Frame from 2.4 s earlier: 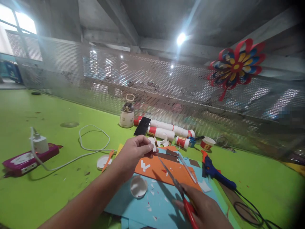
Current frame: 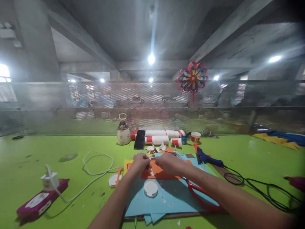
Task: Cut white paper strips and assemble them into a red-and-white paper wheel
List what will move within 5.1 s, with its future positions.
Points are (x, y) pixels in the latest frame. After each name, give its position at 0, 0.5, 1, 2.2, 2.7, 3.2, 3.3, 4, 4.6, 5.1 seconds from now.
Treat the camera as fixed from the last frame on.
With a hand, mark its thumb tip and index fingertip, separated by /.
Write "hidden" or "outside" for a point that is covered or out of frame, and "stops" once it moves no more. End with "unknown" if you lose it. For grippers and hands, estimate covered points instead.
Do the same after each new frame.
small white paper strips: (152, 167) (159, 161) (159, 164) (145, 157) (146, 154) (152, 161) (152, 158) (157, 156) (157, 157) (156, 160)
left hand: (153, 157)/(153, 157) (160, 162)/(161, 163) (159, 162)/(160, 165) (147, 151)/(147, 152) (147, 150)/(146, 149) (154, 157)/(154, 156) (154, 156)/(154, 155) (158, 156)/(155, 158) (160, 157)/(158, 159) unknown
right hand: (159, 164)/(160, 165) (165, 161)/(161, 163) (164, 165)/(161, 167) (151, 175)/(150, 172) (152, 170)/(153, 168) (154, 168)/(154, 166) (153, 166)/(153, 163) (157, 160)/(157, 158) (157, 162)/(157, 162) (156, 163)/(156, 160)

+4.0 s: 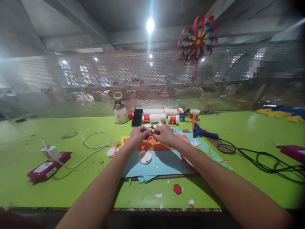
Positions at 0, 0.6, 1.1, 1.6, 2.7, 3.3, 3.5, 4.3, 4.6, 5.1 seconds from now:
small white paper strips: (151, 130) (151, 131) (150, 133) (152, 134) (153, 131) (153, 130) (155, 127) (163, 127) (161, 129) (161, 130)
right hand: (152, 134)/(152, 132) (152, 136)/(151, 136) (150, 137)/(151, 134) (151, 134)/(152, 131) (151, 132)/(152, 129) (152, 129)/(151, 127) (155, 124)/(156, 127) (164, 126)/(163, 125) (161, 126)/(162, 129) (163, 122)/(161, 128)

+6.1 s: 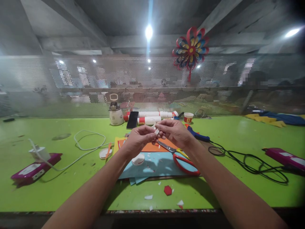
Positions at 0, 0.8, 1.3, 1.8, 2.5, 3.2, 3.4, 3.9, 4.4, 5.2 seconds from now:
left hand: (157, 135)/(156, 134) (156, 130)/(157, 127) (155, 129)/(157, 126) (155, 129)/(156, 126) (156, 131)/(157, 128) (156, 135)/(157, 133) (156, 136)/(157, 133) (155, 135)/(155, 133) (155, 136)/(157, 130) (156, 133)/(156, 130)
right hand: (158, 126)/(157, 127) (157, 123)/(158, 124) (158, 122)/(157, 123) (157, 122)/(157, 124) (159, 121)/(156, 121) (157, 121)/(152, 120) (157, 122)/(152, 119) (155, 122)/(148, 120) (155, 124)/(150, 123) (157, 127)/(160, 134)

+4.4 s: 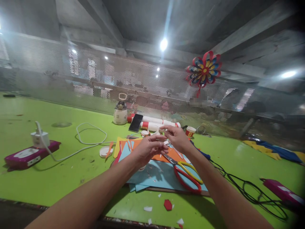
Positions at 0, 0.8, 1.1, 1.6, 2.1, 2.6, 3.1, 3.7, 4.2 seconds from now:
small white paper strips: (166, 142) (167, 139) (169, 140) (173, 141) (173, 141) (171, 144) (170, 140) (168, 144) (167, 144)
left hand: (165, 145)/(167, 139) (167, 142)/(166, 138) (170, 142)/(171, 138) (173, 144)/(173, 143) (172, 146)/(171, 143) (170, 145)/(169, 146) (170, 144)/(172, 143) (169, 144)/(172, 142) (169, 146)/(172, 146)
right hand: (165, 132)/(159, 130) (169, 136)/(169, 143) (172, 136)/(170, 140) (175, 140)/(174, 140) (175, 141)/(172, 140) (173, 143)/(169, 141) (171, 145)/(167, 133) (168, 147)/(164, 135) (168, 148)/(163, 137)

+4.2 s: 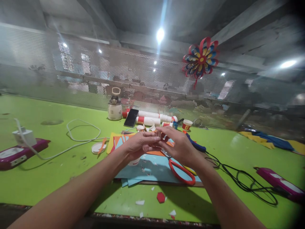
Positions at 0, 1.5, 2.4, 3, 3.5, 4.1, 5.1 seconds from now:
left hand: (161, 139)/(164, 139) (159, 139)/(163, 140) (158, 139)/(162, 141) (158, 140)/(161, 142) (158, 138)/(161, 140) (157, 139)/(161, 141) (157, 138)/(158, 142)
right hand: (160, 142)/(154, 130) (160, 140)/(156, 128) (159, 140)/(155, 131) (158, 140)/(155, 132) (158, 140)/(155, 126) (157, 141)/(154, 132) (159, 143)/(158, 124)

